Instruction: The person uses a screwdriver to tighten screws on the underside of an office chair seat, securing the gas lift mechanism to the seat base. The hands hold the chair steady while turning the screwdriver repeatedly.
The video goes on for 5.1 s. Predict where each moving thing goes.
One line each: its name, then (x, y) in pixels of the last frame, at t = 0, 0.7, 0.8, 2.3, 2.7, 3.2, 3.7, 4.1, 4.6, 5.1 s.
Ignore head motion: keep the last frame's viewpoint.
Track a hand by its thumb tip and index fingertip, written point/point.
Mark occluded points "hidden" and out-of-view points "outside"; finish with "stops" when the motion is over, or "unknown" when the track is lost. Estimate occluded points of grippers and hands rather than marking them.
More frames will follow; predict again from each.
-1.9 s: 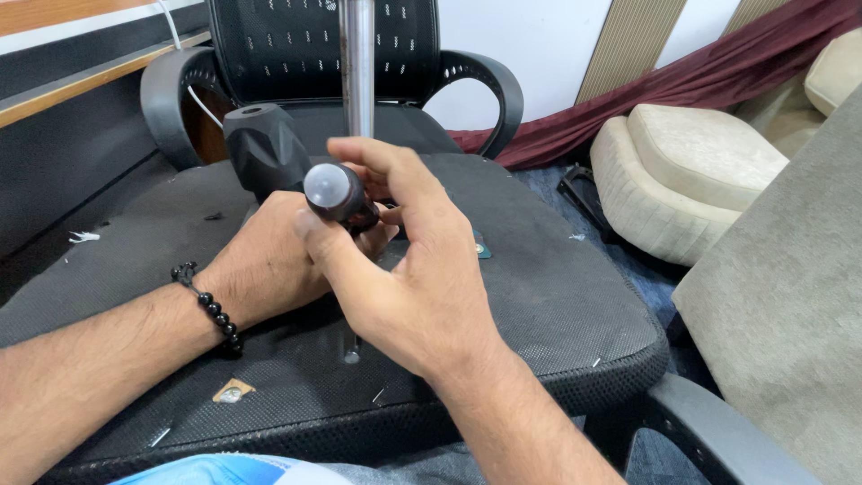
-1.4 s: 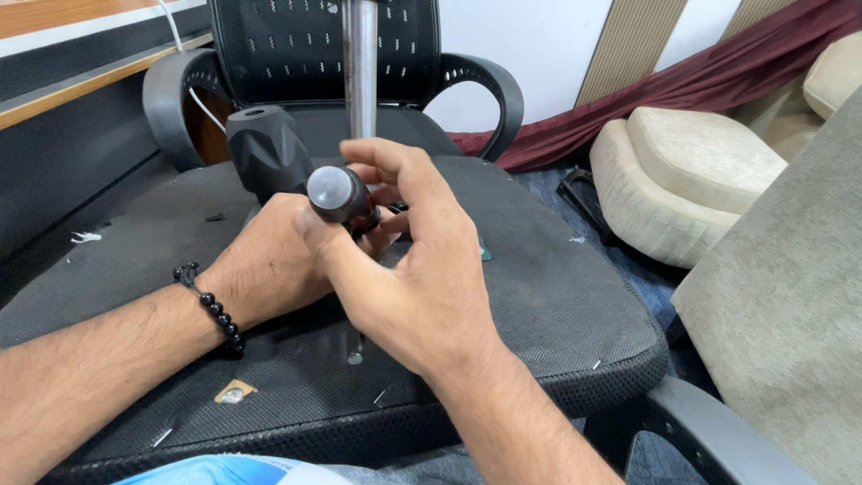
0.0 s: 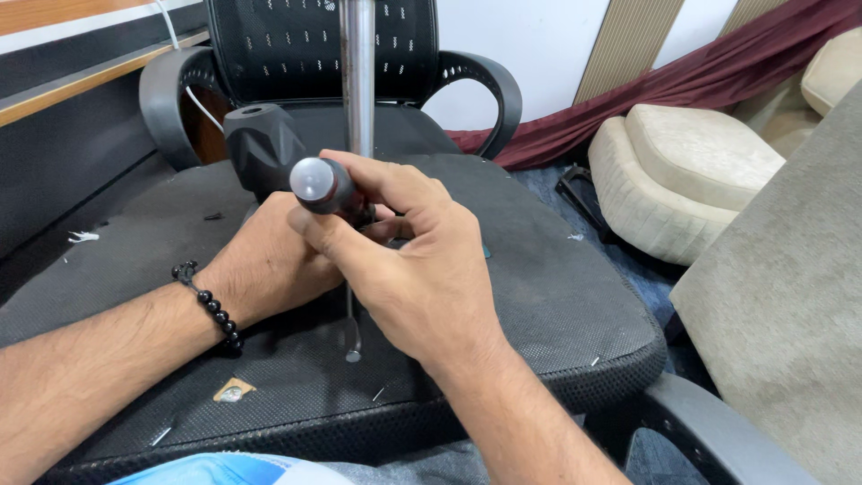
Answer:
black and red screwdriver with grey cap: (327, 190) (343, 200) (342, 199) (354, 207) (352, 206) (343, 199) stops
left hand: (369, 241)/(371, 223) (367, 248)/(364, 239) (369, 247)/(368, 237) (365, 253)/(360, 241) (361, 249)/(366, 244) (361, 245)/(379, 229) (359, 252)/(373, 234) (368, 247)/(368, 238) (367, 250)/(372, 232) (365, 249)/(368, 238)
right hand: (299, 224)/(324, 172) (298, 212)/(354, 189) (298, 215)/(355, 193) (309, 219)/(365, 188) (326, 236)/(339, 169) (311, 224)/(331, 173) (306, 225)/(332, 183) stops

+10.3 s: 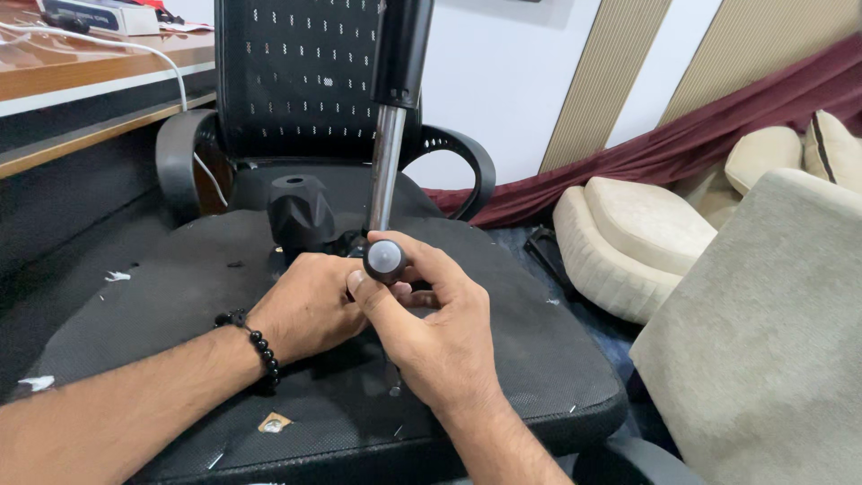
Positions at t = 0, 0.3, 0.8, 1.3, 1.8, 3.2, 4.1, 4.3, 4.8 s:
left hand: (388, 292)/(377, 292) (390, 291)/(386, 285) (386, 294)/(383, 285) (384, 293)/(389, 282) (386, 294)/(396, 283) (387, 294)/(391, 283) (380, 291)/(383, 286) (378, 294)/(392, 281) (384, 296)/(391, 291)

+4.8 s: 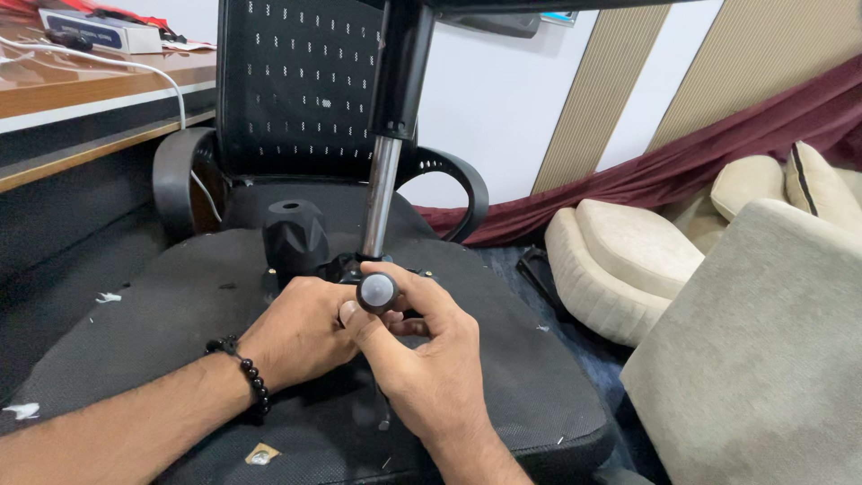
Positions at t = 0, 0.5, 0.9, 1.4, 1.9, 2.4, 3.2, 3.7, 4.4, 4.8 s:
right hand: (350, 309)/(362, 276) (352, 309)/(365, 273) (351, 309)/(364, 271) (351, 311)/(366, 271) (350, 306)/(362, 272) (342, 295)/(388, 306) (353, 309)/(372, 251) (341, 307)/(357, 268) (349, 316)/(354, 256) (339, 302)/(357, 258)

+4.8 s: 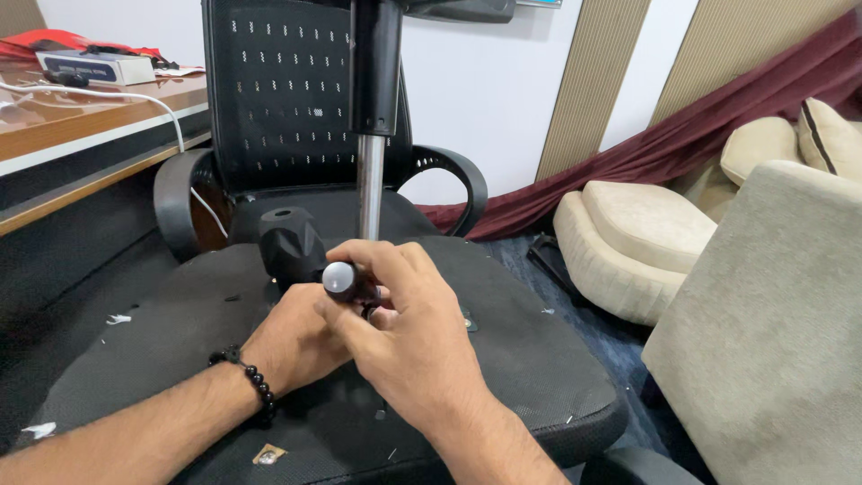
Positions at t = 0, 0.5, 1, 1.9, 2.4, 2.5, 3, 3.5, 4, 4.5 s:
black and red screwdriver with grey cap: (346, 284) (347, 283) (345, 283) (329, 293) (363, 291) (361, 292) (363, 292) (367, 289) (361, 288) (367, 292)
left hand: (379, 325)/(381, 307) (372, 331)/(376, 318) (378, 327)/(376, 306) (358, 332)/(354, 325) (365, 321)/(369, 302) (363, 316)/(367, 305) (359, 321)/(364, 307) (359, 321)/(363, 312) (360, 321)/(373, 301) (360, 326)/(364, 315)
right hand: (324, 301)/(338, 257) (326, 299)/(346, 246) (337, 304)/(352, 261) (324, 312)/(319, 271) (342, 299)/(361, 255) (334, 305)/(342, 256) (344, 301)/(354, 273) (336, 296)/(387, 297) (340, 297)/(378, 280) (342, 298)/(387, 297)

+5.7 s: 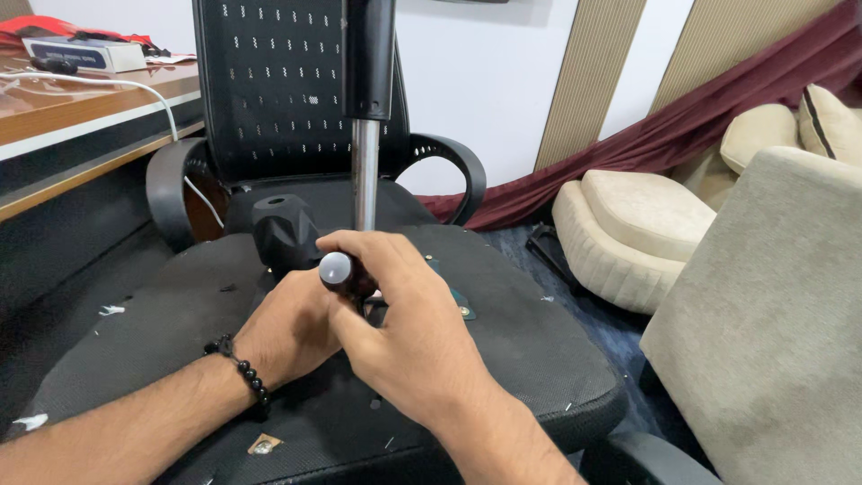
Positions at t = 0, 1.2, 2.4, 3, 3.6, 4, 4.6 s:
left hand: (358, 314)/(362, 297) (358, 312)/(351, 315) (360, 309)/(368, 282) (367, 308)/(369, 282) (363, 307)/(378, 273) (364, 311)/(374, 280) (356, 308)/(360, 295)
right hand: (327, 296)/(325, 241) (297, 270)/(328, 239) (338, 278)/(377, 264) (334, 288)/(348, 237) (336, 287)/(357, 263) (333, 286)/(348, 236) (333, 285)/(338, 248)

